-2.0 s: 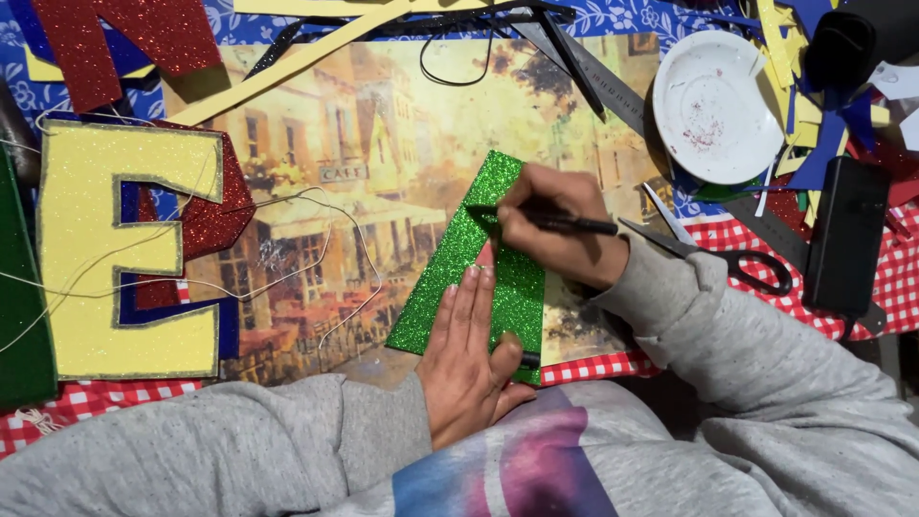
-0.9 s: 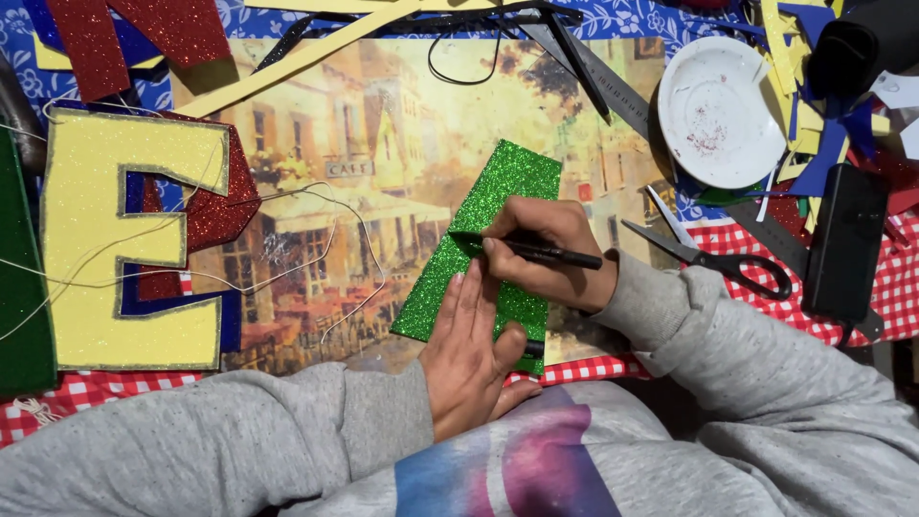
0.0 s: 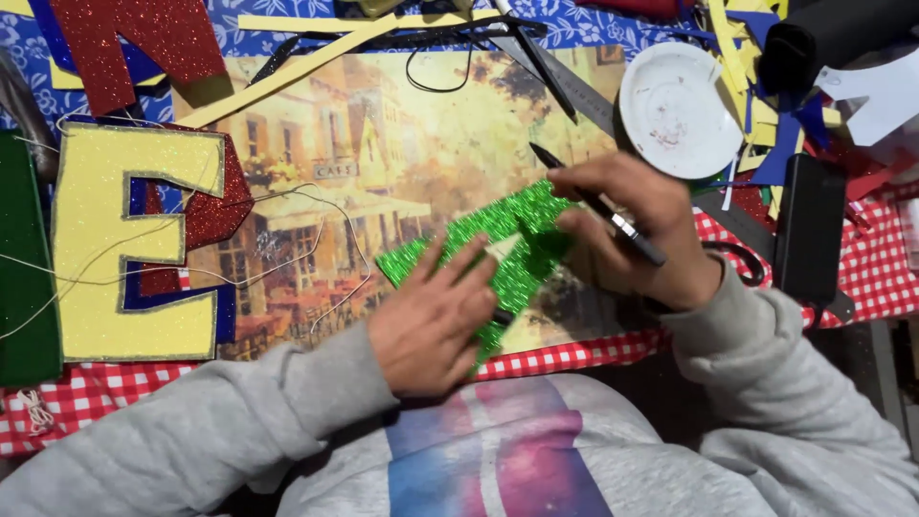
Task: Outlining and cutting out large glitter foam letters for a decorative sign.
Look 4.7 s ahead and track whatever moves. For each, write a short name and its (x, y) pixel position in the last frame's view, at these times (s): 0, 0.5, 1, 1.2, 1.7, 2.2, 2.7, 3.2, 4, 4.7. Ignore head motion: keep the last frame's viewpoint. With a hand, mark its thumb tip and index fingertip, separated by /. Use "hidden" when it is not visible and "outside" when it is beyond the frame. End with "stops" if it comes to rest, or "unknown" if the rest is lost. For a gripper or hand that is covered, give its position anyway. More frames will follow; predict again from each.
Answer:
green glitter foam letter A: (491, 258) (416, 188) stops
black marker pen: (599, 204) (570, 294) (593, 303) (591, 298) (584, 305) (581, 306) (574, 316) (566, 320) (559, 329) (576, 308)
black marker cap: (501, 316) (489, 275) (485, 266) stops
left hand: (478, 343)/(484, 296) (462, 282)/(470, 259) (474, 278)/(494, 242) stops
right hand: (565, 212)/(560, 179) (550, 310)/(548, 258) (562, 289)/(565, 278) (562, 283)/(565, 273) (559, 286)/(565, 274) (555, 292)/(559, 280) (543, 311)/(550, 299) (533, 322)/(536, 305) (531, 323)/(533, 309) (554, 286)/(557, 276)

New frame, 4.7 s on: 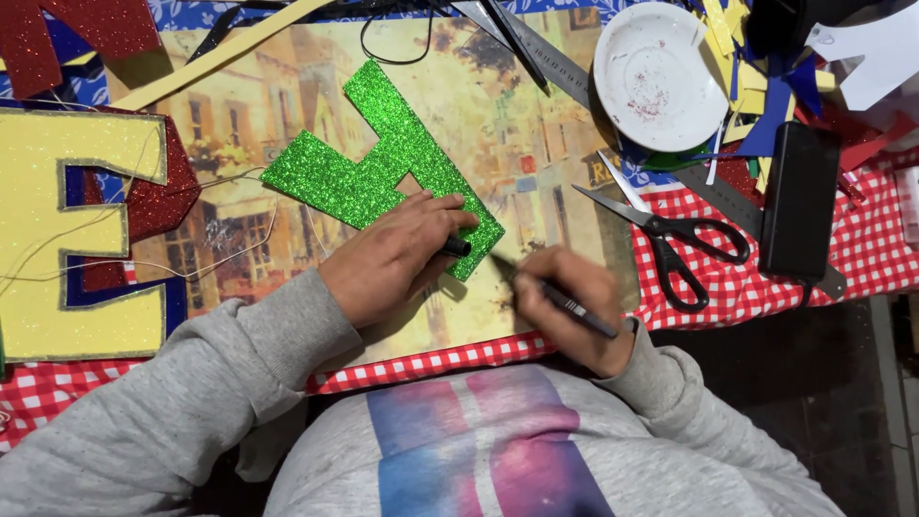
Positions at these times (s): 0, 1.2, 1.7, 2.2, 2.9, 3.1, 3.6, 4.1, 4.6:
black marker pen: (554, 294) (563, 286) (547, 305) (552, 297) (542, 310) (538, 313) (537, 312) (541, 307) (596, 279)
black marker cap: (457, 247) (457, 246) (457, 245) (457, 244) (457, 245) (456, 247) (456, 247) (456, 247) (418, 219)
left hand: (454, 263)/(468, 229) (454, 261)/(467, 230) (455, 263)/(471, 225) (456, 263)/(467, 229) (455, 263)/(469, 227) (455, 264)/(471, 226) (455, 263)/(469, 227) (455, 263)/(469, 227) (433, 234)/(422, 194)
right hand: (531, 272)/(535, 262) (525, 280)/(530, 270) (517, 293)/(524, 283) (527, 286)/(531, 276) (512, 303)/(517, 291) (512, 305)/(516, 292) (505, 310)/(509, 298) (510, 306)/(517, 294) (569, 266)/(575, 259)

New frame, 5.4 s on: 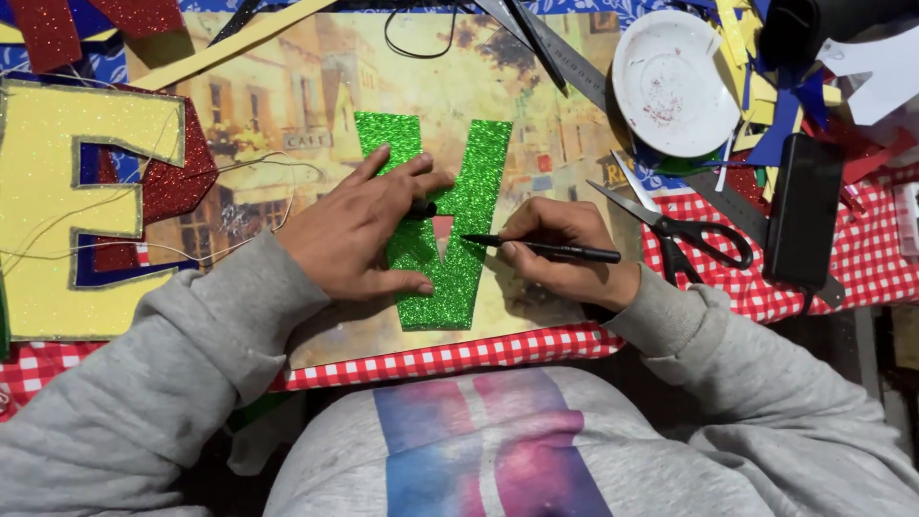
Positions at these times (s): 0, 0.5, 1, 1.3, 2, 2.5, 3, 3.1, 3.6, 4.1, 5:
black marker pen: (541, 247) (529, 256) (528, 242) (528, 243) (521, 279) (524, 273) (524, 265) (529, 249) (528, 242) (529, 240) (520, 282)
right hand: (509, 254)/(510, 251) (497, 250)/(501, 243) (499, 244)/(505, 237) (497, 248)/(501, 241) (493, 288)/(501, 276) (493, 288)/(505, 275) (498, 264)/(502, 256) (495, 264)/(500, 254) (494, 246)/(502, 242) (497, 238)/(506, 239) (493, 288)/(503, 277)

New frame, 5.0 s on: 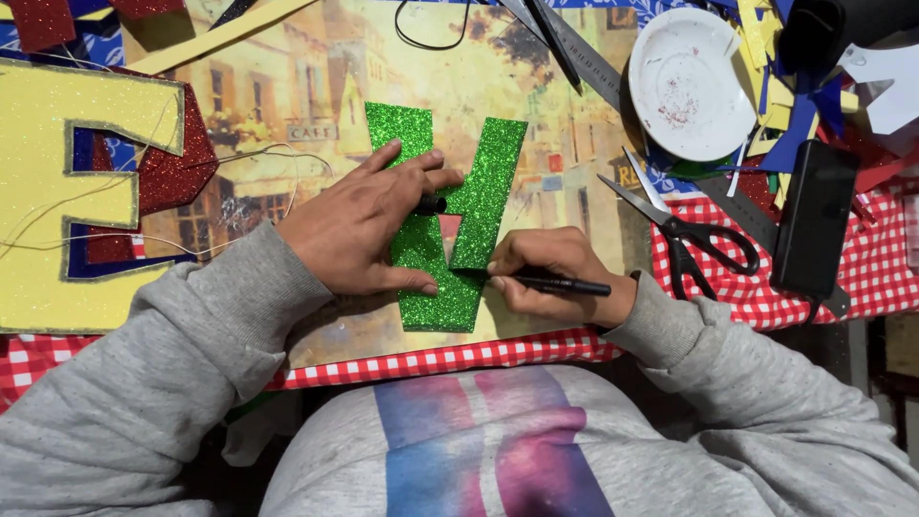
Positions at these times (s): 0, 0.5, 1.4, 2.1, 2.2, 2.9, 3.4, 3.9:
green glitter foam letter A: (448, 208) (452, 208) (457, 254) stops
black marker pen: (531, 280) (632, 216) (632, 275) (549, 256) (548, 259) (547, 257) (555, 244) (558, 235)
black marker cap: (432, 204) (452, 212) (437, 249) (481, 336) stops
left hand: (431, 292)/(448, 175) (465, 293)/(446, 165) (447, 278)/(416, 237) (468, 344)/(459, 317) stops
right hand: (503, 285)/(514, 274) (600, 199)/(611, 193) (600, 255)/(601, 244) (516, 256)/(517, 235) (511, 260)/(513, 240) (511, 264)/(508, 246) (515, 254)/(511, 235) (519, 242)/(520, 225)

